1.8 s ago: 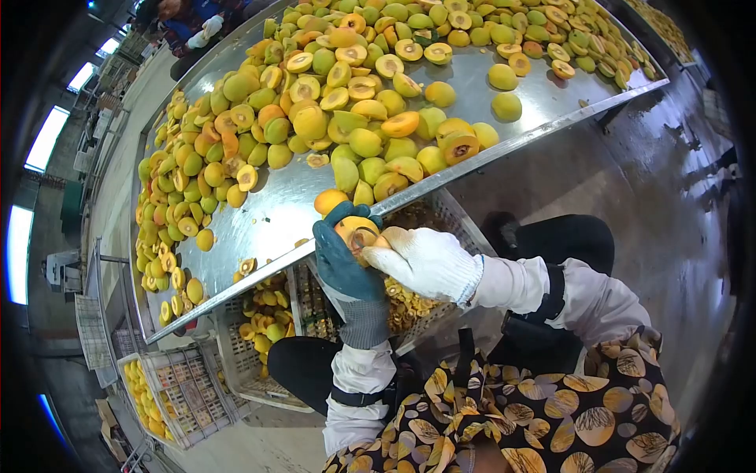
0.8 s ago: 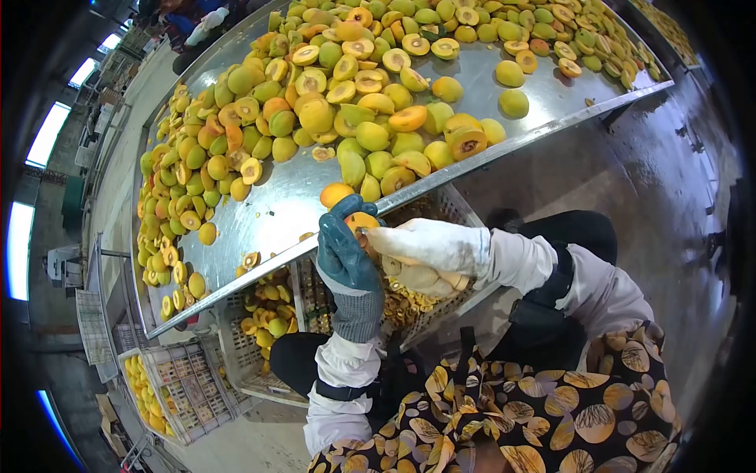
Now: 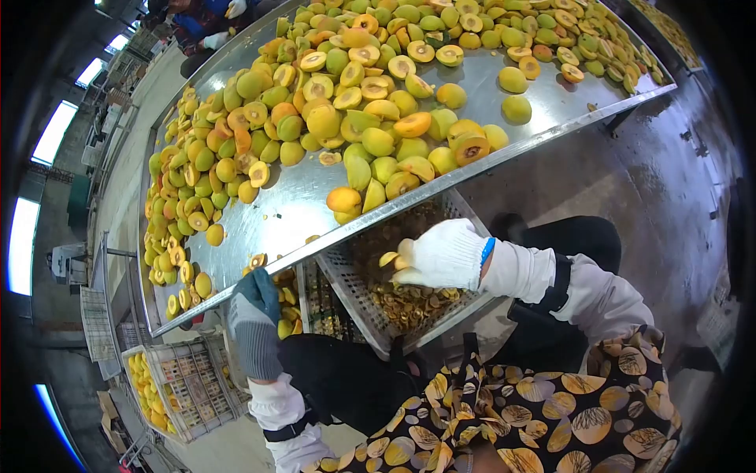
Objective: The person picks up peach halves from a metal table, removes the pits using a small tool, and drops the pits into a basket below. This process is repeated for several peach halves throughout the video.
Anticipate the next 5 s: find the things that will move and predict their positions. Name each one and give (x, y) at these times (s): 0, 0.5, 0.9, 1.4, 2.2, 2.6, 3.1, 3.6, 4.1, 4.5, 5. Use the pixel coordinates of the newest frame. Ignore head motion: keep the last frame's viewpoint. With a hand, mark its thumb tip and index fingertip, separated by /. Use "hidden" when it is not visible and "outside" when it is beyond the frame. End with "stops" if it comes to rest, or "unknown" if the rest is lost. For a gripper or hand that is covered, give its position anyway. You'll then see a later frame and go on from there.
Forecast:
wooden-handled pitting tool: (402, 261) (405, 246) (375, 243) (379, 243) (407, 262) (407, 208) (381, 235) (384, 238) (393, 211) (383, 215) (387, 242)
orange peach half: (344, 199) (318, 223) (343, 246) (356, 236) hidden hidden hidden hidden hidden hidden hidden
yellow-green peach half: (358, 171) (358, 171) (358, 171) (358, 171) (358, 171) (345, 174) (350, 233) (362, 232) (364, 232) (380, 246) (357, 243)
left hand: (267, 264)/(274, 268) (334, 219)/(326, 194) (341, 235)/(333, 220) (330, 229)/(359, 223) (266, 265)/(262, 273) (358, 171)/(337, 169) (313, 220)/(346, 196) (333, 227)/(353, 207) (379, 243)/(347, 218) (390, 246)/(362, 218) (379, 229)/(359, 218)
right hand: (398, 284)/(417, 264) (382, 223)/(397, 274) (371, 252)/(389, 280) (369, 268)/(381, 268) (403, 284)/(419, 260) (397, 227)/(412, 220) (372, 253)/(390, 239) (375, 253)/(392, 249) (376, 246)/(390, 210) (380, 240)/(395, 209) (382, 258)/(400, 249)

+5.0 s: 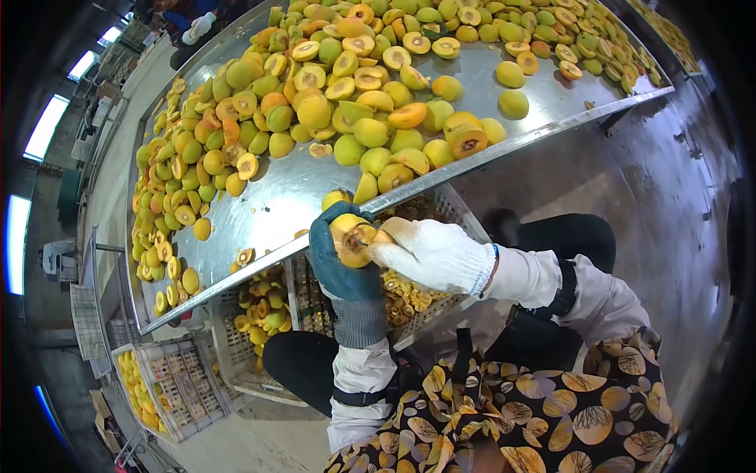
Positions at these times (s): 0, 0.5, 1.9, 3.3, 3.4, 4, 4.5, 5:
wooden-handled pitting tool: (380, 238) (377, 237) (423, 203) (326, 132) (303, 157) (358, 85) (310, 170) (259, 304)
yellow-green peach half: (351, 239) (358, 229) (238, 303) hidden hidden hidden hidden hidden
yellow peach half: hidden hidden hidden hidden hidden hidden (256, 182) (236, 304)
left hand: (371, 224)/(350, 212) (321, 230)/(351, 205) (204, 290)/(232, 272) (265, 199)/(268, 203) (237, 206)/(240, 216) (269, 115)/(251, 108) (248, 181)/(254, 157) (211, 302)/(230, 272)
right hand: (376, 255)/(394, 244) (375, 251)/(384, 271) (416, 227)/(426, 207) (319, 148)/(325, 125) (298, 165)/(303, 145) (349, 89)/(364, 82) (296, 189)/(320, 182) (251, 327)/(275, 298)

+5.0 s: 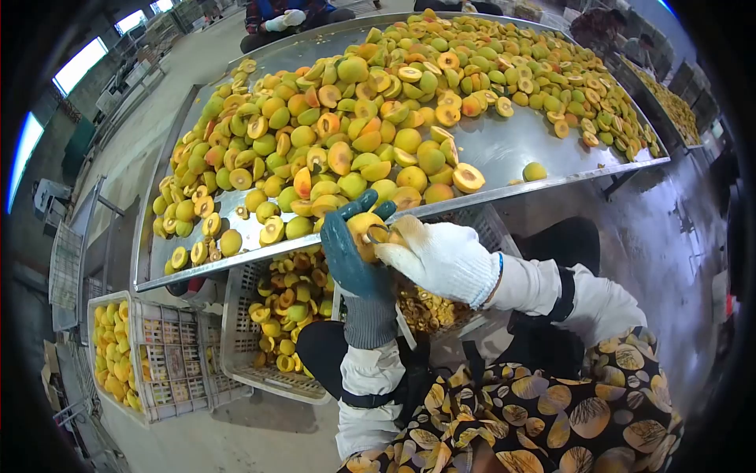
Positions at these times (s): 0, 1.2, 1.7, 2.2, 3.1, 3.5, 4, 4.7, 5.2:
wooden-handled pitting tool: (393, 238) (465, 235) (478, 225) (462, 241) (492, 200) (469, 218) (455, 224) (471, 243) (459, 232)
yellow peach half: (366, 234) (443, 210) (462, 198) (435, 231) hidden hidden hidden hidden hidden
large yellow peach half: (468, 177) (468, 177) (468, 177) (468, 177) (450, 188) (442, 216) (436, 227) (452, 217) (459, 216)
left hand: (347, 222)/(364, 206) (426, 196)/(439, 192) (448, 181)/(460, 181) (411, 195)/(432, 212) (465, 173)/(455, 171) (444, 207)/(426, 189) (450, 223)/(442, 209) (442, 212)/(441, 205) (445, 194)/(457, 205)
right hand: (385, 255)/(404, 239) (450, 221)/(462, 249) (466, 202)/(475, 239) (465, 253)/(469, 241) (486, 218)/(482, 213) (466, 223)/(463, 231) (453, 234)/(462, 230) (460, 224)/(469, 259) (460, 244)/(462, 247)

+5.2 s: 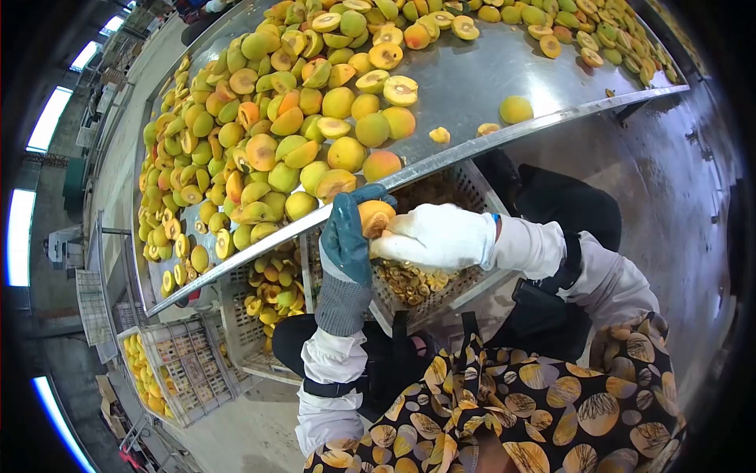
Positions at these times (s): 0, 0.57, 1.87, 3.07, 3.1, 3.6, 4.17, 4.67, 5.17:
wooden-handled pitting tool: (385, 234) (395, 232) (386, 210) (384, 215) (384, 215) (404, 234) (406, 239) (403, 239) (401, 247)
yellow-green peach half: (256, 213) (265, 202) (347, 209) (364, 201) (365, 201) (372, 197) (377, 207) hidden hidden
orange-yellow peach half: hidden hidden hidden hidden hidden hidden hidden (241, 236) (316, 217)
left hand: (341, 200)/(379, 196) (268, 202)/(240, 189) (305, 202)/(335, 178) (332, 207)/(353, 182) (331, 208)/(355, 182) (337, 201)/(366, 174) (337, 191)/(384, 188) (256, 228)/(235, 231) (299, 212)/(307, 187)
right hand: (379, 257)/(397, 247) (390, 250)/(406, 234) (378, 226)/(398, 220) (375, 219)/(406, 260) (374, 220)/(404, 261) (380, 211)/(410, 251) (380, 220)/(408, 258) (395, 257)/(415, 231) (359, 221)/(371, 261)

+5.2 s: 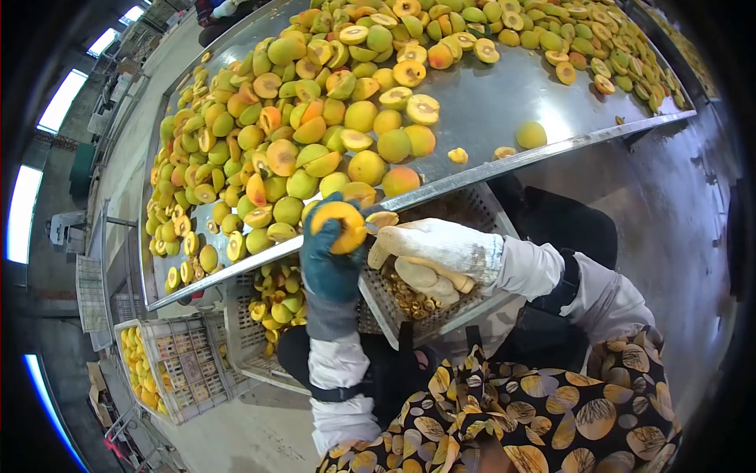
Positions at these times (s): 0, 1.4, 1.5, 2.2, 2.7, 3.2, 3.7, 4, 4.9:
wooden-handled pitting tool: (423, 261) (419, 261) (403, 238) (432, 254) (391, 240) (378, 229) (383, 234) (384, 236) (426, 261)
orange-yellow peach half: (338, 227) (384, 223) (389, 224) hidden hidden hidden hidden hidden hidden
yellow-green peach half: (259, 216) (259, 216) (259, 216) (259, 216) (259, 211) (349, 225) (359, 227) (365, 226) (394, 222)
left hand: (323, 221)/(330, 196) (366, 231)/(369, 203) (365, 227)/(375, 200) (267, 251)/(275, 262) (269, 210)/(250, 210) (333, 222)/(342, 193) (320, 220)/(352, 201) (327, 220)/(359, 206) (362, 206)/(402, 203)
right hand: (386, 234)/(391, 273) (395, 242)/(415, 278) (392, 249)/(416, 279) (425, 275)/(444, 260) (385, 259)/(398, 252) (368, 249)/(390, 233) (370, 251)/(390, 240) (373, 243)/(393, 270) (398, 236)/(416, 276)

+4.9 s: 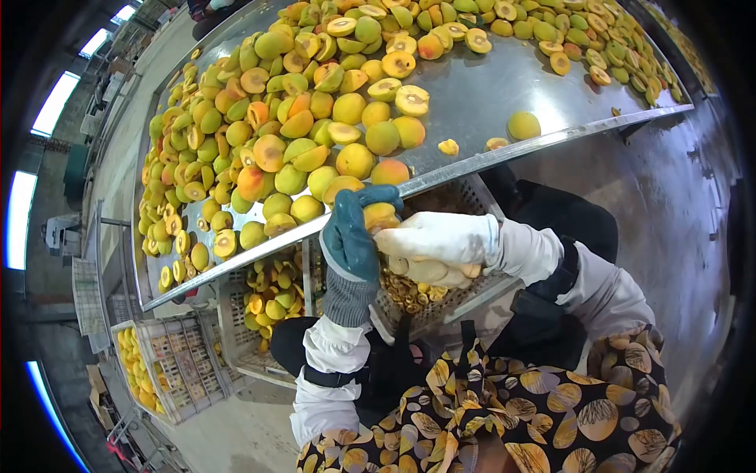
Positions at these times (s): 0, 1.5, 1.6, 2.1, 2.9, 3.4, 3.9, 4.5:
wooden-handled pitting tool: (413, 257) (390, 208) (384, 224) (383, 230) (388, 225) (421, 262) (390, 241) (414, 247)
yellow peach half: (226, 244) (339, 216) (339, 224) (360, 231) (370, 216) (393, 215) (378, 229) hidden
left hand: (345, 201)/(388, 197) (337, 218)/(324, 184) (324, 219)/(325, 188) (369, 211)/(359, 201) (353, 219)/(359, 194) (366, 209)/(396, 201) (358, 213)/(384, 212) (258, 215)/(240, 211)
right hand: (384, 232)/(404, 272) (372, 225)/(380, 225) (372, 245)/(385, 224) (373, 247)/(399, 230) (379, 232)/(393, 251) (395, 230)/(408, 271) (382, 260)/(398, 250) (407, 265)/(427, 247)

